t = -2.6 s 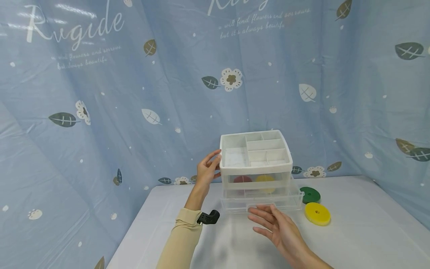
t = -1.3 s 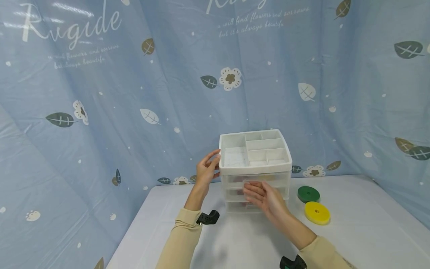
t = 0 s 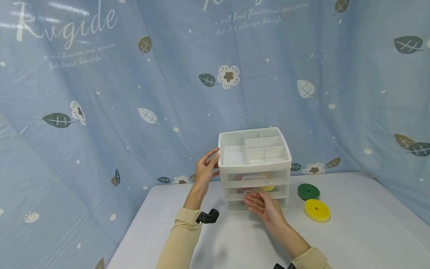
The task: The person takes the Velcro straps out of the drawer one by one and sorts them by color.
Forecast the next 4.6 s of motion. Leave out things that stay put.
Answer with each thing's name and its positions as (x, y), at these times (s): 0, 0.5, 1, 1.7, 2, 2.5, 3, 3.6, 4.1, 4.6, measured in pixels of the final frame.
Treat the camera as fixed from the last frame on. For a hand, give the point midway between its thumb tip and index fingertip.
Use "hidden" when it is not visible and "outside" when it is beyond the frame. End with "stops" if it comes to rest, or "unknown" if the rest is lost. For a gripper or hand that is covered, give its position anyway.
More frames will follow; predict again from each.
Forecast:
clear plastic drawer: (256, 192) (256, 192) (257, 193) (259, 204) (260, 206) stops
right hand: (255, 194) (256, 193) (256, 195) (258, 215) (259, 220) (259, 222) (257, 226) (253, 235) (256, 232) (260, 212)

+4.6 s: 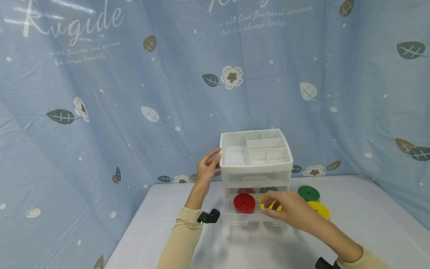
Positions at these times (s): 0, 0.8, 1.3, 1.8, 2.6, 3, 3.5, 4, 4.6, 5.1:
yellow Velcro strap roll: (271, 204) (271, 204) (270, 204) (270, 203) (270, 204) (270, 204) (270, 204) (271, 203) (279, 201) (300, 201)
right hand: (261, 213) (262, 205) (260, 207) (260, 208) (260, 208) (260, 208) (260, 208) (261, 206) (269, 202) (289, 202)

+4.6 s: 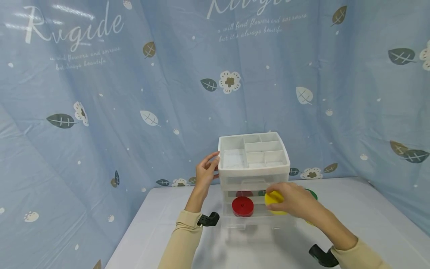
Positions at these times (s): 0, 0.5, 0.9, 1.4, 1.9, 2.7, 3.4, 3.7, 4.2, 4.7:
yellow Velcro strap roll: (277, 203) (297, 203) (315, 205) (330, 211) (338, 213) stops
right hand: (266, 205) (287, 204) (306, 207) (321, 211) (329, 211) (327, 212) (328, 214) (328, 215) (327, 215) (325, 219)

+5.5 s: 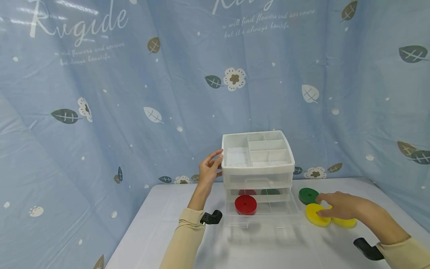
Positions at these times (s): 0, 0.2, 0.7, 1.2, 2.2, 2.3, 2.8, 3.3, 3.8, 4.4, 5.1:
right hand: (317, 212) (309, 209) (282, 206) (260, 212) (236, 209) (236, 210) (235, 210) (235, 211) (235, 211) (236, 211) (243, 209)

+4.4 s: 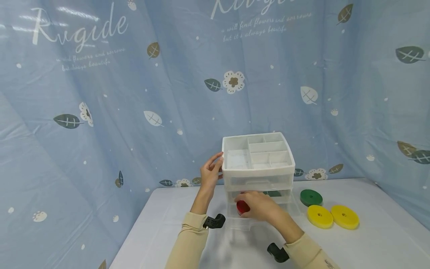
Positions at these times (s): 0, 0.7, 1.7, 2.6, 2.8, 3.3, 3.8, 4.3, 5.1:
red Velcro strap roll: (247, 207) (254, 205) (292, 207) (325, 226) (326, 232) (329, 237) stops
right hand: (237, 213) (244, 212) (281, 213) (316, 230) (316, 236) (317, 243) stops

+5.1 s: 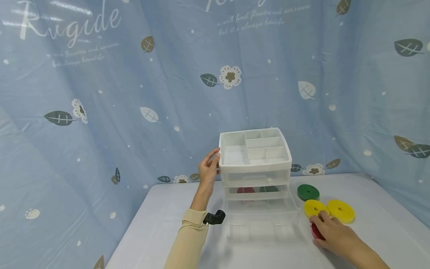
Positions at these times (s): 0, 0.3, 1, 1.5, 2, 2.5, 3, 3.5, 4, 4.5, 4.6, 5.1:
clear plastic drawer: (261, 208) (261, 208) (261, 208) (261, 208) (261, 208) (260, 208) (261, 208) (259, 205) (258, 198) (257, 194) stops
right hand: (312, 237) (299, 240) (263, 235) (260, 225) (261, 223) (260, 220) (260, 220) (260, 214) (257, 203) (257, 196) stops

